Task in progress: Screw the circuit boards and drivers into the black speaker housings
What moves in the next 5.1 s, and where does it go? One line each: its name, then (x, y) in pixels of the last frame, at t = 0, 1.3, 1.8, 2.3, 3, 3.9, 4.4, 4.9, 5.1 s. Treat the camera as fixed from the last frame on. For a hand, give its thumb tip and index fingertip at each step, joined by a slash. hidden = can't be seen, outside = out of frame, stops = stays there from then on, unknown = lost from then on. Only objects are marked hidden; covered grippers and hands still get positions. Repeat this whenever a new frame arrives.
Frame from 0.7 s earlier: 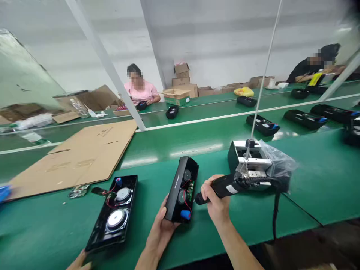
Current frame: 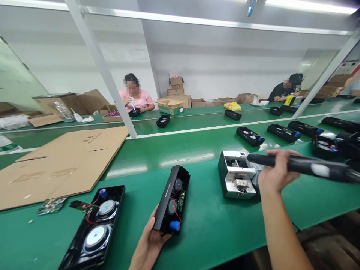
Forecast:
black speaker housing: (173, 200) (174, 151) stops
black speaker housing: (97, 229) (97, 229) (97, 229) (155, 220) (190, 223) (185, 219) (191, 223) (193, 223) (194, 222)
black electric screwdriver: (301, 165) (245, 179) stops
left hand: (155, 216)/(159, 204) (177, 161)/(181, 161) (50, 243)/(44, 238) (150, 235)/(144, 205) (170, 218)/(169, 210) (174, 222)/(176, 219) (171, 234)/(182, 233) (179, 249)/(185, 242) (177, 248)/(184, 246)

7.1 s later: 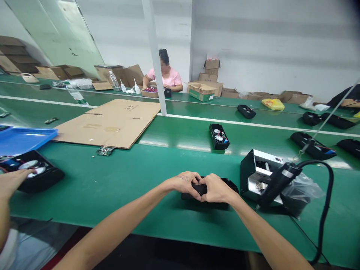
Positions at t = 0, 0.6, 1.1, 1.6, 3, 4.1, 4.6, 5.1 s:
black speaker housing: (208, 192) (210, 192) (209, 200) (210, 199) (211, 200) (207, 198) (211, 199) (211, 200)
black electric screwdriver: (278, 184) (278, 184) (277, 185) (324, 181) (294, 196) (222, 202) (316, 191) (284, 198)
left hand: (202, 202)/(195, 196) (201, 206)/(197, 201) (198, 217)/(196, 212) (200, 215)/(198, 212) (201, 219)/(199, 213) (203, 211)/(210, 201) (200, 215)/(200, 211) (214, 220)/(213, 212)
right hand: (202, 200)/(202, 196) (205, 205)/(200, 197) (266, 184)/(271, 182) (295, 172)/(310, 170) (265, 190)/(268, 186) (197, 201)/(203, 198) (274, 175)/(285, 179) (263, 189)/(267, 187)

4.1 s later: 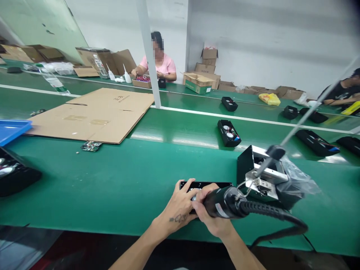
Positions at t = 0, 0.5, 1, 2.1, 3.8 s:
black speaker housing: (204, 195) (211, 199) (211, 198) (210, 198) (199, 128)
black electric screwdriver: (222, 203) (323, 192) (287, 198) (263, 209) (303, 189)
left hand: (199, 208)/(207, 198) (197, 213)/(197, 209) (211, 216)/(210, 209) (210, 214)/(212, 210) (189, 153)/(193, 153)
right hand: (194, 202)/(202, 199) (278, 175)/(288, 178) (264, 188)/(267, 185) (233, 199)/(240, 201) (262, 200)/(255, 200)

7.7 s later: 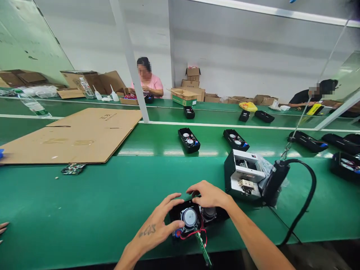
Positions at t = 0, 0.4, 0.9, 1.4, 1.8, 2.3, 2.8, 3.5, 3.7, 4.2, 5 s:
black speaker housing: (199, 217) (199, 208) (195, 205) (196, 208) (197, 210) (198, 208) (194, 200) (196, 199) stops
left hand: (181, 222)/(183, 203) (190, 247)/(188, 221) (181, 221)/(185, 220) (186, 242)/(189, 227) (187, 236)/(192, 231) (185, 234)/(193, 228) (190, 215)/(182, 211) (191, 214)/(181, 211) (190, 215)/(180, 211) (190, 216)/(182, 212) (189, 226)/(188, 222)
right hand: (196, 201)/(185, 196) outside/(207, 245) (197, 212)/(192, 208) (202, 223)/(194, 231) (211, 238)/(195, 238) (206, 235)/(191, 230) (200, 209)/(196, 207) (194, 213)/(188, 205) (196, 213)/(191, 207) (193, 219)/(190, 207) (196, 213)/(191, 204)

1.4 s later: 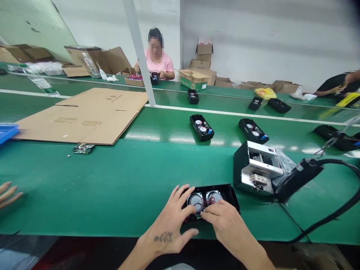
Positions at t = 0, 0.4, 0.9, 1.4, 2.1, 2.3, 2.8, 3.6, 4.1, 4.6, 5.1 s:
black speaker housing: (207, 203) (207, 204) (207, 202) (207, 197) (211, 198) (210, 197) (209, 198) (210, 199) (213, 204) (219, 196) (217, 198)
black electric screwdriver: (298, 180) (298, 180) (298, 180) (298, 180) (298, 180) (298, 180) (298, 180) (298, 180) (298, 178) (281, 190) (283, 168)
left hand: (192, 228)/(195, 215) (192, 221)/(197, 219) (190, 220)/(198, 215) (197, 204)/(189, 200) (197, 204)/(188, 200) (196, 204)/(187, 199) (197, 205)/(189, 201) (195, 214)/(194, 210) (194, 220)/(190, 218) (197, 208)/(195, 207) (197, 209)/(197, 207)
right hand: (208, 213)/(200, 220) (217, 228)/(200, 226) (211, 223)/(197, 217) (207, 200)/(204, 198) (200, 203)/(194, 193) (203, 203)/(197, 196) (200, 208)/(196, 196) (204, 204)/(198, 193) (286, 172)/(296, 174) (265, 181)/(268, 182) (260, 166)/(269, 168)

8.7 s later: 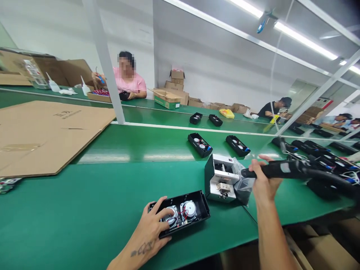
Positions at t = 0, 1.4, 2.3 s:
black electric screwdriver: (274, 170) (232, 199) (211, 198)
right hand: (251, 159)/(259, 157) (210, 198)/(214, 194) (187, 201)/(193, 202)

